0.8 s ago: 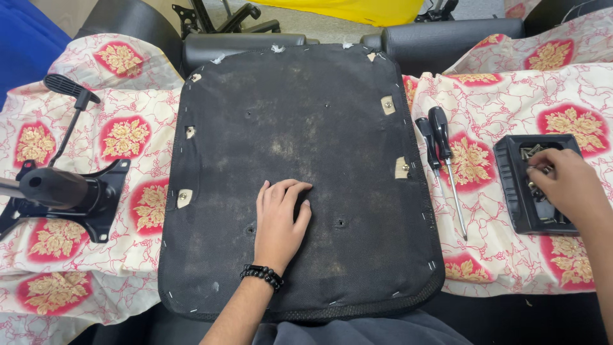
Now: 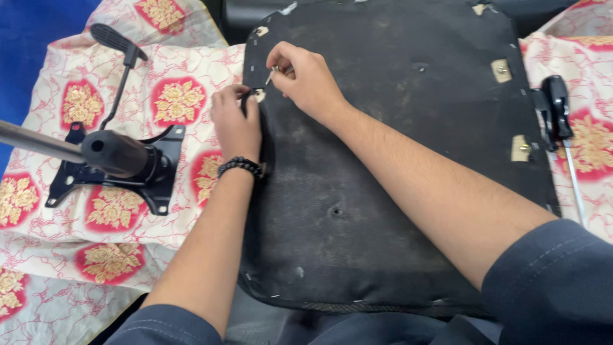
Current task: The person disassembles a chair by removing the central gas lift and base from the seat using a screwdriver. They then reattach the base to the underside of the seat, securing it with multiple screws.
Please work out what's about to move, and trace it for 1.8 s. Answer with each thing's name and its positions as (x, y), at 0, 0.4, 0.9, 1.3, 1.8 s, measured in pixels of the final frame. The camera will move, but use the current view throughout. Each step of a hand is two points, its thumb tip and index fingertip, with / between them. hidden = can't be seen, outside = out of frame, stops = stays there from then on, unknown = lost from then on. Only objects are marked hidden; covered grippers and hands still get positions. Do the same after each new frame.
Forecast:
left hand: (252, 99)/(244, 90) (259, 100)/(256, 89) (261, 102)/(253, 92) (262, 103)/(253, 93) (272, 101)/(265, 96)
right hand: (274, 74)/(275, 69) (261, 86)/(260, 81) (266, 96)/(266, 90) (253, 92)/(272, 88) (254, 85)/(270, 93)

